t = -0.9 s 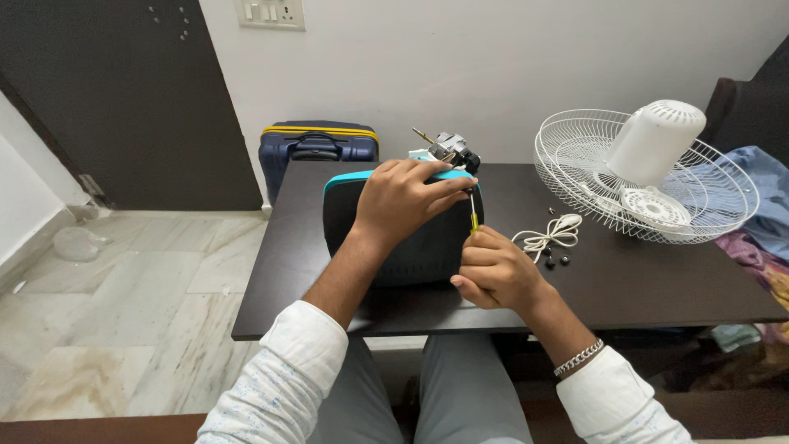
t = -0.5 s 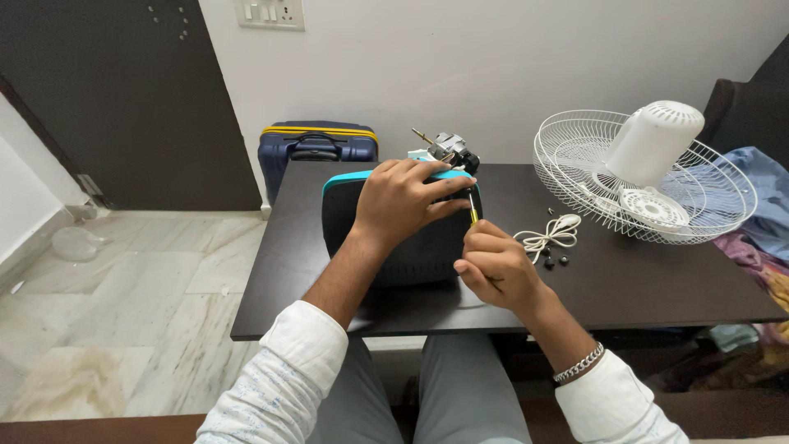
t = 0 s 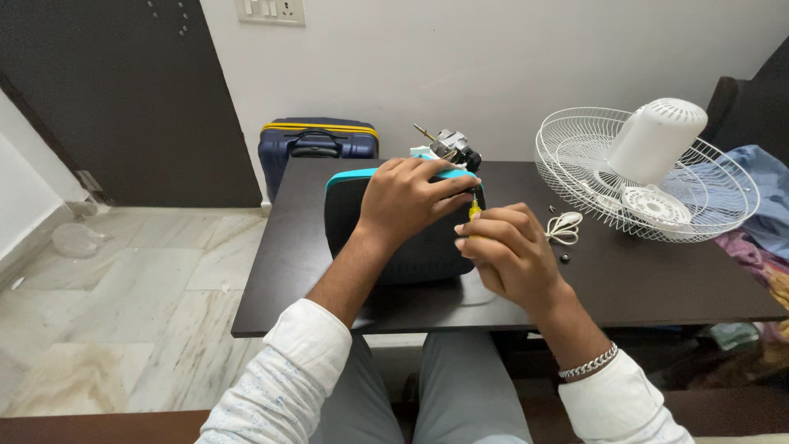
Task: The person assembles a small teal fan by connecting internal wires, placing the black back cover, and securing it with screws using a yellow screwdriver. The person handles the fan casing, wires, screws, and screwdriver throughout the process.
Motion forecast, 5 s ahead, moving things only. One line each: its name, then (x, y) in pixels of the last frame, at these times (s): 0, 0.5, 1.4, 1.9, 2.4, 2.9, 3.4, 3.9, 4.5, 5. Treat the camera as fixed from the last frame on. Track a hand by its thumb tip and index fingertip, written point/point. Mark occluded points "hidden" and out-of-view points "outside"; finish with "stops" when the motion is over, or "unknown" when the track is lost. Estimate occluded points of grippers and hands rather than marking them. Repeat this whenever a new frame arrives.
right hand: (455, 247)/(459, 241) (463, 253)/(450, 246) (463, 255)/(455, 256) (468, 258)/(466, 252) (480, 249)/(482, 248) (475, 237)/(472, 239) (469, 248)/(468, 245) (469, 246)/(459, 247) (472, 250)/(466, 249) (466, 258)/(473, 256)

